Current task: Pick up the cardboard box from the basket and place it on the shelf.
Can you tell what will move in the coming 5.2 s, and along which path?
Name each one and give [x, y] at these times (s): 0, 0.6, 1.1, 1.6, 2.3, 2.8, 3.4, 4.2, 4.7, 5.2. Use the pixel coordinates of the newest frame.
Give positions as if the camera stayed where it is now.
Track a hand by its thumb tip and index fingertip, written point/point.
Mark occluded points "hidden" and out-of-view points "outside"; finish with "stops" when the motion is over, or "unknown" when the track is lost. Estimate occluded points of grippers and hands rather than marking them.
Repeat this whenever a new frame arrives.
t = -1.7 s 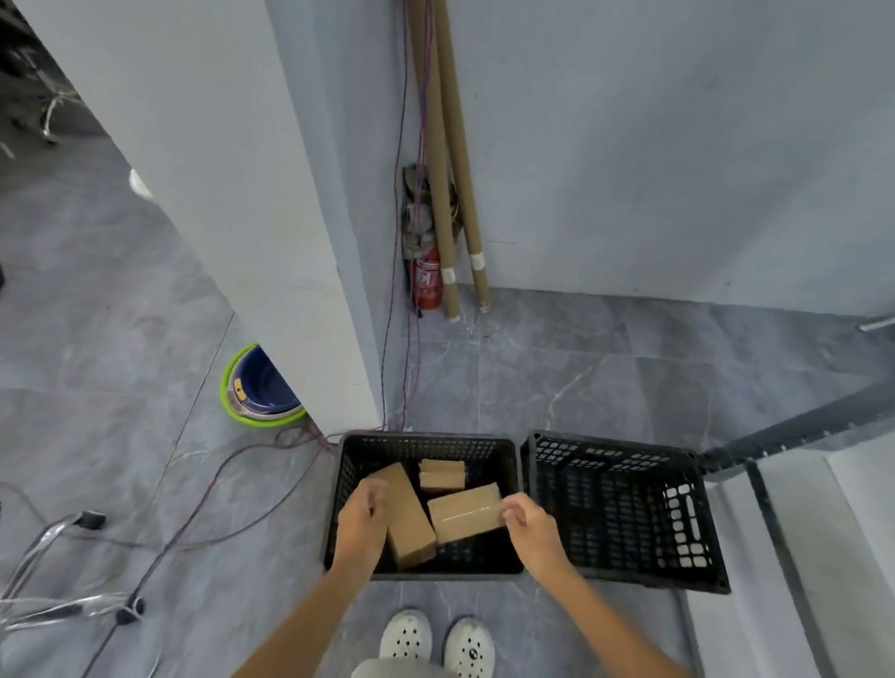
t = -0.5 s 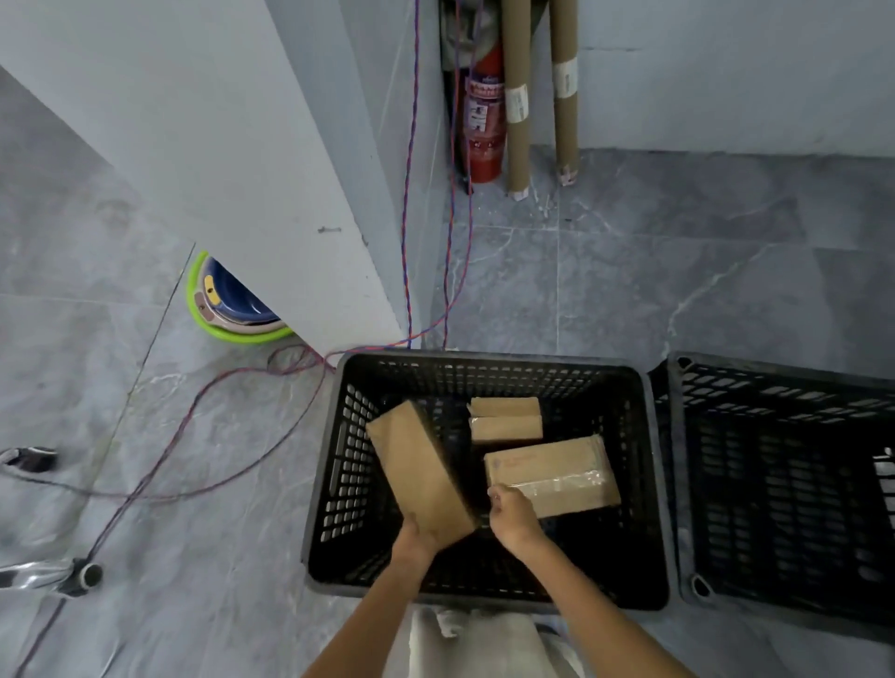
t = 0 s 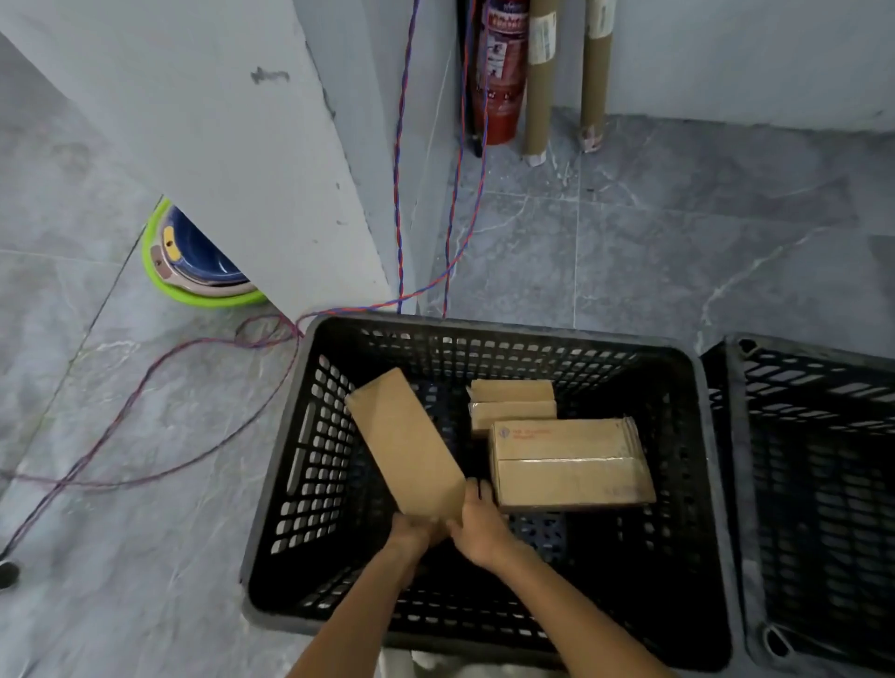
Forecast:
long narrow cardboard box: [407, 447] [530, 425] hidden hidden hidden hidden hidden hidden hidden hidden
left hand: [441, 517]/[414, 516] [515, 575]/[458, 566] unknown
right hand: [454, 519]/[472, 478] [595, 534]/[610, 518] unknown

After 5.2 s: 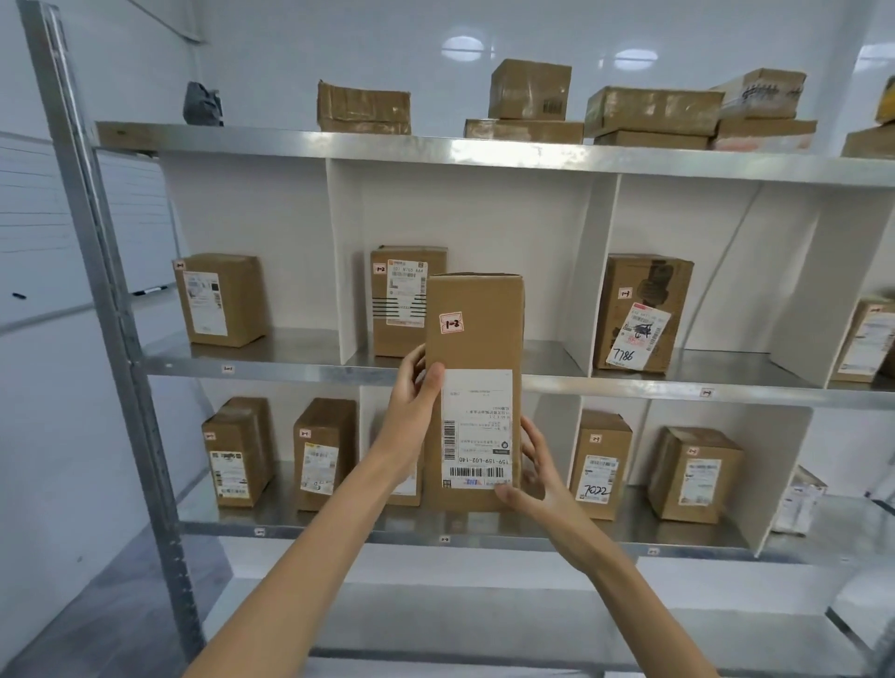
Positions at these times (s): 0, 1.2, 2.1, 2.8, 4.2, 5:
long narrow cardboard box: [474, 391] [541, 317] [510, 286] [511, 286] hidden hidden
left hand: [446, 364]/[441, 344] [488, 314]/[492, 301] [497, 330]/[486, 305] [497, 326]/[485, 306] outside outside
right hand: [488, 488]/[514, 412] [550, 350]/[553, 326] [522, 329]/[537, 302] [521, 325]/[533, 303] [175, 676]/[188, 592] outside

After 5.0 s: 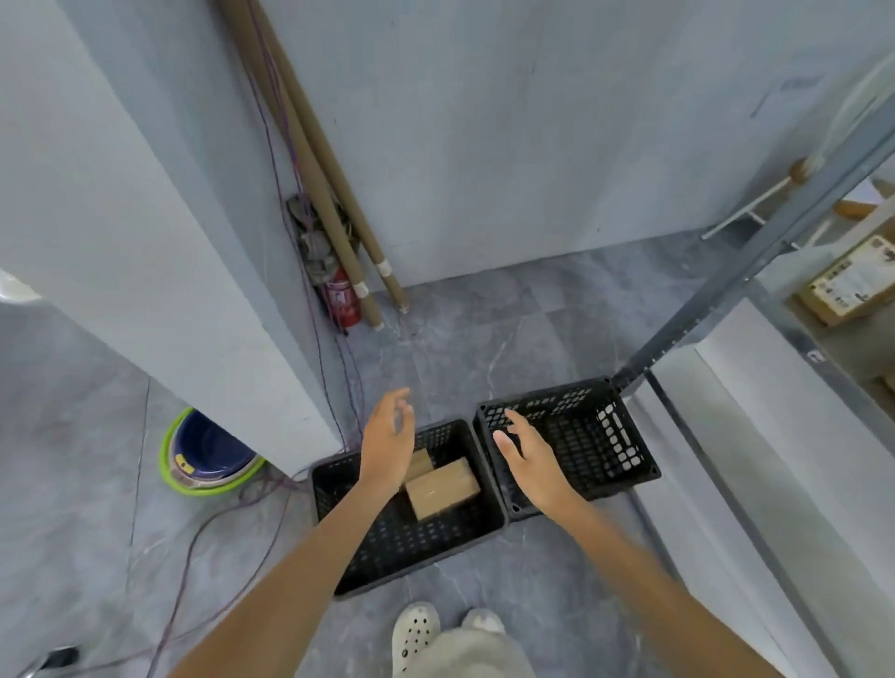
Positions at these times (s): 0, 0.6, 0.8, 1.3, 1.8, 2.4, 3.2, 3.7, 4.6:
medium cardboard box with red print: [442, 488] [440, 485] [440, 485] [441, 457] [636, 228] hidden hidden hidden hidden
left hand: [413, 404]/[412, 390] [412, 502]/[400, 496] [424, 503]/[414, 494] [408, 479]/[406, 466] [502, 234]/[509, 205] outside outside outside unknown
right hand: [495, 430]/[504, 410] [470, 483]/[468, 477] [459, 491]/[471, 477] [483, 455]/[483, 439] [748, 239]/[732, 212] unknown

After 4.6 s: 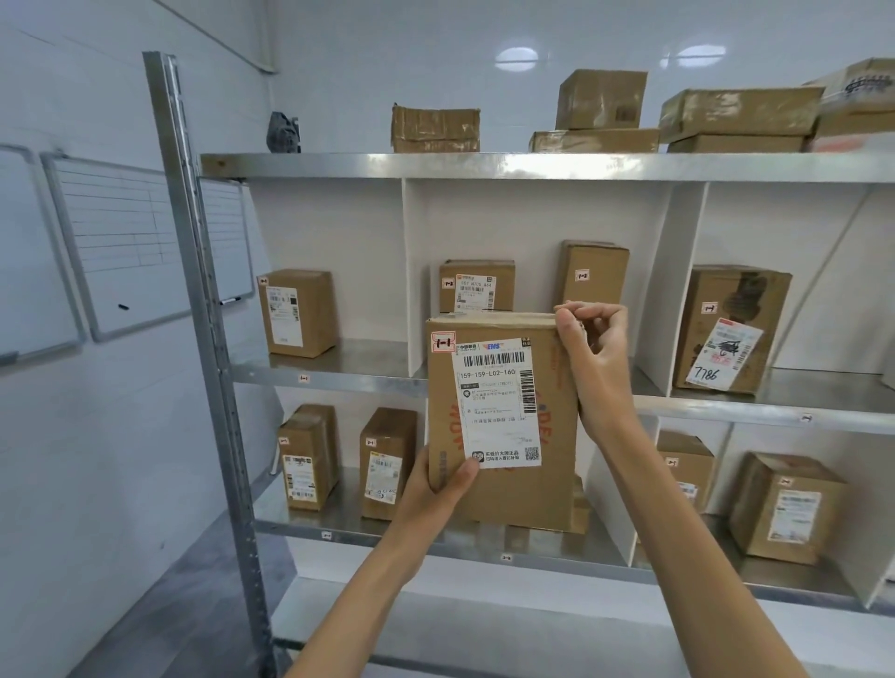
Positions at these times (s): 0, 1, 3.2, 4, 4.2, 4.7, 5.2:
medium cardboard box with red print: [502, 419] [383, 350] [375, 307] stops
left hand: [484, 461]/[466, 436] [365, 390]/[350, 380] [363, 335]/[348, 321] [306, 367]/[275, 344] [257, 456]/[217, 438] outside outside
right hand: [557, 314]/[573, 315] [429, 347]/[440, 291] [375, 328]/[383, 281] [334, 381]/[342, 341] [296, 461]/[302, 415] outside outside

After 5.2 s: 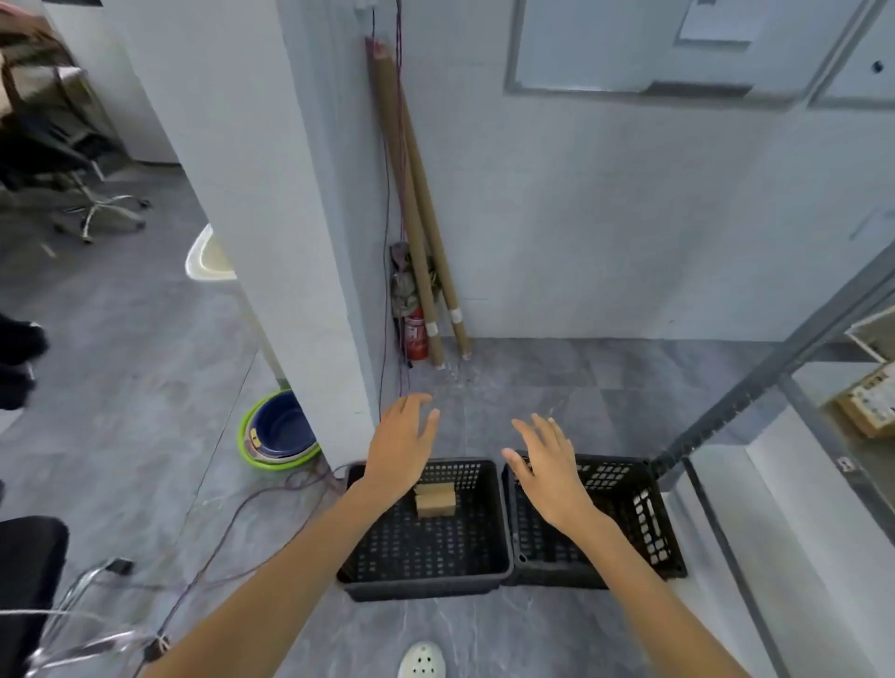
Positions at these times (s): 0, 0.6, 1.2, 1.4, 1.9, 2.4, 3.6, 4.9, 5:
small cardboard box with white and blue label: [435, 499] [435, 499] [435, 496] [438, 502] [482, 387] [587, 213] [861, 147] hidden hidden
left hand: [434, 407]/[431, 398] [403, 482]/[408, 482] [427, 504]/[416, 489] [419, 500]/[421, 498] [456, 378]/[452, 387] [537, 189]/[537, 181] [804, 168]/[808, 136] unknown
right hand: [506, 446]/[514, 417] [485, 487]/[480, 478] [448, 502]/[453, 491] [454, 494]/[457, 494] [506, 385]/[512, 390] [624, 198]/[622, 211] [840, 199]/outside unknown

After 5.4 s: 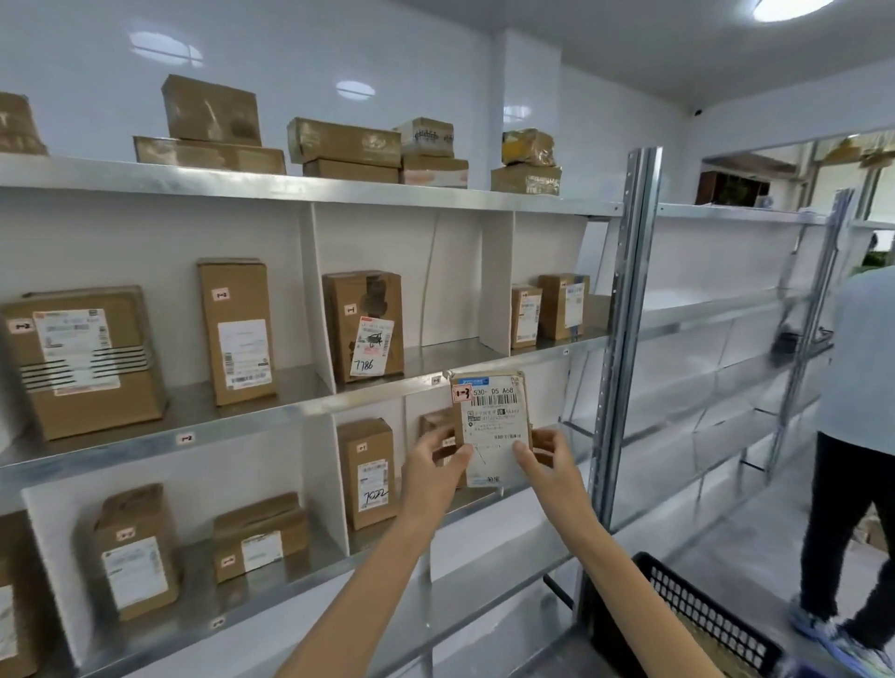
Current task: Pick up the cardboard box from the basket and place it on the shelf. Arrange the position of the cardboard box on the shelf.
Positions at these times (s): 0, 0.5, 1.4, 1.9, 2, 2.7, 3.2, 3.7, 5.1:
small cardboard box with white and blue label: [492, 428] [533, 387] [464, 327] [459, 327] [459, 327] [484, 323] [484, 323] hidden hidden
left hand: [466, 442]/[457, 418] [516, 402]/[502, 386] [454, 342]/[444, 324] [449, 345]/[441, 333] [450, 343]/[438, 331] [454, 340]/[444, 332] [383, 429]/[345, 416] [90, 546]/[43, 527] outside
right hand: [517, 438]/[523, 428] [551, 397]/[552, 390] [477, 340]/[474, 320] [472, 339]/[467, 321] [471, 337]/[469, 318] [481, 344]/[478, 320] [436, 419]/[416, 388] [240, 490]/[224, 448] outside

